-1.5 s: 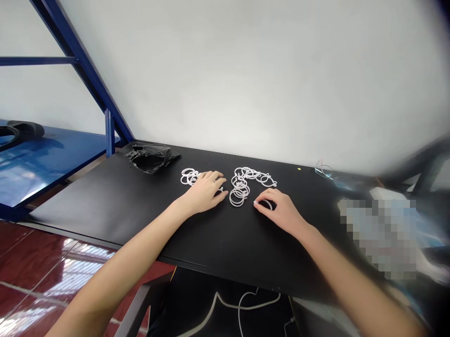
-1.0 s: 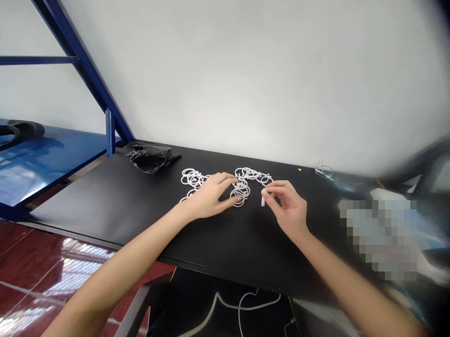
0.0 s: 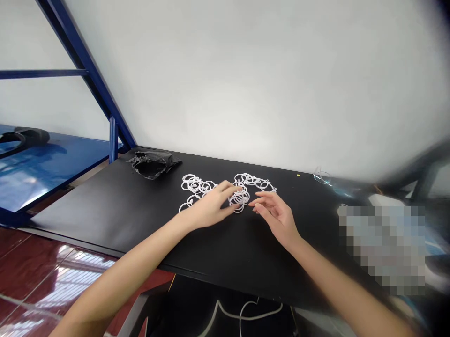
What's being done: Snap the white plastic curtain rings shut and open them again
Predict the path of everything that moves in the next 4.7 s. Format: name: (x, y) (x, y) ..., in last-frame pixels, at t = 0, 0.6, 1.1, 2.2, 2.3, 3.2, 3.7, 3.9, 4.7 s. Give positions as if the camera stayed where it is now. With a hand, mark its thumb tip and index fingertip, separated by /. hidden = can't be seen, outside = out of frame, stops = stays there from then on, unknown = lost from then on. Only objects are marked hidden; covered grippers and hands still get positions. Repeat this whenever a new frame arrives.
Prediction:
white plastic curtain ring: hidden (243, 199) (243, 200) (242, 198) (242, 197) (244, 213) (243, 216) (226, 199) (217, 202)
white plastic curtain ring: hidden (242, 208) (244, 213) (247, 221) (247, 221) (247, 221) (247, 221) (247, 221) (247, 212)
left hand: (237, 204)/(245, 189) (228, 192)/(229, 185) (239, 208)/(247, 203) (241, 195)/(243, 194) (240, 195)/(243, 193) (249, 215)/(246, 212) (249, 224)/(239, 214) (240, 204)/(225, 200) (252, 221)/(247, 211)
right hand: (256, 205)/(255, 198) (249, 213)/(244, 216) (252, 213)/(248, 215) (253, 211)/(254, 199) (252, 212)/(256, 196) (247, 219)/(246, 221) (246, 216)/(245, 216) (249, 218)/(250, 205) (246, 210)/(248, 211)

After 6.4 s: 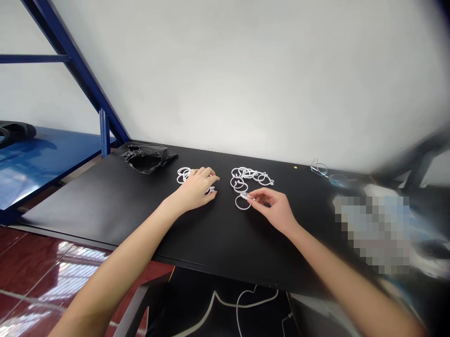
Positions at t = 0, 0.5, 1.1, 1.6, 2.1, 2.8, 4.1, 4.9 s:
white plastic curtain ring: (243, 201) (256, 188) (252, 185) (252, 185) (252, 185) (252, 185) (244, 202) (237, 196)
white plastic curtain ring: (240, 186) (238, 188) (233, 201) (234, 210) (240, 209) (212, 181) hidden hidden
left hand: (216, 189)/(220, 181) (242, 206)/(246, 185) (243, 193)/(248, 194) (248, 209)/(239, 217) (246, 213)/(240, 212) (219, 178)/(216, 182) (252, 215)/(254, 200) (242, 203)/(248, 191)
right hand: (249, 200)/(250, 198) (262, 185)/(263, 184) (241, 214)/(233, 212) (247, 205)/(240, 198) (244, 214)/(241, 211) (255, 196)/(251, 193) (255, 195)/(252, 198) (255, 193)/(249, 193)

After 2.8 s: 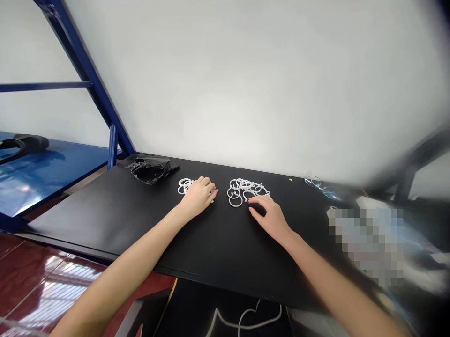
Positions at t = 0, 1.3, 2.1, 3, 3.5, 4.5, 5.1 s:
white plastic curtain ring: (250, 196) (240, 212) (234, 207) (239, 215) (234, 216) (219, 195) (208, 208)
left hand: (218, 189)/(214, 193) (248, 224)/(250, 210) (238, 213)/(244, 201) (233, 207)/(235, 204) (239, 221)/(242, 218) (223, 197)/(230, 192) (214, 186)/(215, 186)
right hand: (251, 207)/(248, 204) (250, 205)/(248, 208) (250, 203)/(245, 204) (247, 210)/(240, 207) (243, 215)/(241, 219) (246, 208)/(244, 201) (239, 208)/(238, 210)

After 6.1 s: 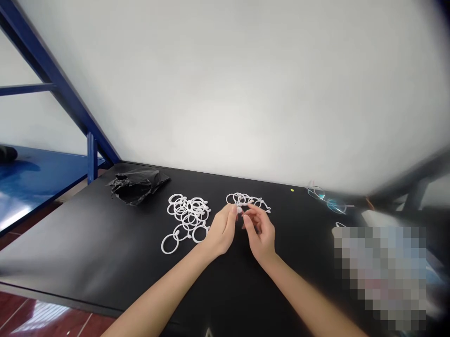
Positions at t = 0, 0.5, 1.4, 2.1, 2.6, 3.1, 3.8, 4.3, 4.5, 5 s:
white plastic curtain ring: (239, 212) (241, 218) (188, 184) (188, 184) (188, 184) (188, 184) (188, 184) hidden hidden hidden
white plastic curtain ring: (232, 198) (232, 198) (232, 198) (223, 196) (237, 216) (237, 221) (236, 228) (191, 195) hidden hidden
left hand: (233, 206)/(240, 219) (242, 222)/(240, 237) (218, 214)/(214, 206) (219, 190)/(223, 194) (244, 207)/(242, 207) (238, 209)/(240, 215) (234, 216)/(230, 232) (199, 189)/(201, 192) (193, 180)/(193, 174) (208, 199)/(208, 188)
right hand: (245, 217)/(245, 207) (244, 220)/(249, 238) (249, 215)/(245, 226) (246, 216)/(247, 231) (243, 216)/(246, 209) (241, 225)/(239, 222) (237, 231)/(234, 232) (239, 227)/(238, 217) (240, 225)/(239, 218) (241, 223)/(239, 217)

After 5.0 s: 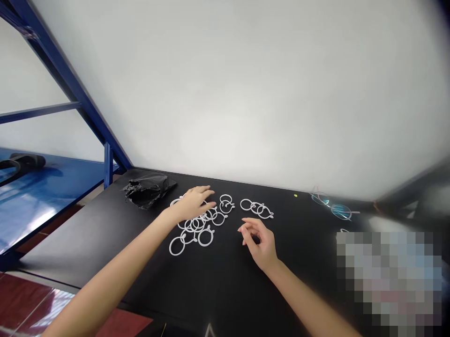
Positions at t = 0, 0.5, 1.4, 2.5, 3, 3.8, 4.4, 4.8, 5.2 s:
white plastic curtain ring: (226, 199) (226, 199) (232, 203) (242, 232) (219, 218) hidden hidden hidden hidden
white plastic curtain ring: (226, 207) (226, 207) (226, 207) (226, 207) (253, 223) (275, 222) (253, 236) (247, 231) (242, 234)
left hand: (213, 203)/(213, 193) (221, 214)/(217, 218) (235, 207)/(238, 204) (242, 228)/(239, 240) (223, 207)/(219, 215) (230, 208)/(229, 215) (235, 213)/(234, 219) (255, 252)/(254, 217) (241, 220)/(244, 229)
right hand: (244, 228)/(242, 222) (244, 229)/(242, 222) (246, 226)/(245, 220) (244, 235)/(239, 237) (250, 226)/(246, 224) (277, 230)/(274, 227) (249, 240)/(253, 235) (243, 234)/(241, 223) (242, 233)/(241, 229)

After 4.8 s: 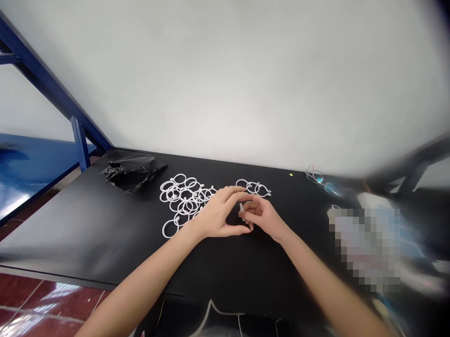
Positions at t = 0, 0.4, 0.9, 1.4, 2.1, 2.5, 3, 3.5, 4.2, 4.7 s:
white plastic curtain ring: (244, 212) (238, 215) (241, 224) hidden hidden hidden hidden hidden hidden hidden
white plastic curtain ring: (242, 184) (242, 184) (242, 184) (242, 184) (237, 196) (240, 206) (242, 215) (241, 209) (239, 209) (234, 216)
left hand: (253, 232)/(252, 198) (238, 200)/(240, 209) (238, 222)/(241, 228) (228, 192)/(223, 199) (232, 196)/(236, 195) (236, 202)/(242, 199) (239, 212)/(236, 224) (239, 201)/(245, 211) (236, 204)/(234, 217) (237, 204)/(236, 208)
right hand: (239, 214)/(238, 203) (239, 213)/(238, 209) (246, 227)/(239, 225) (239, 202)/(237, 192) (246, 206)/(247, 196) (247, 207)/(244, 206) (244, 216)/(242, 225) (243, 209)/(242, 210) (240, 208)/(238, 214) (247, 201)/(244, 196)

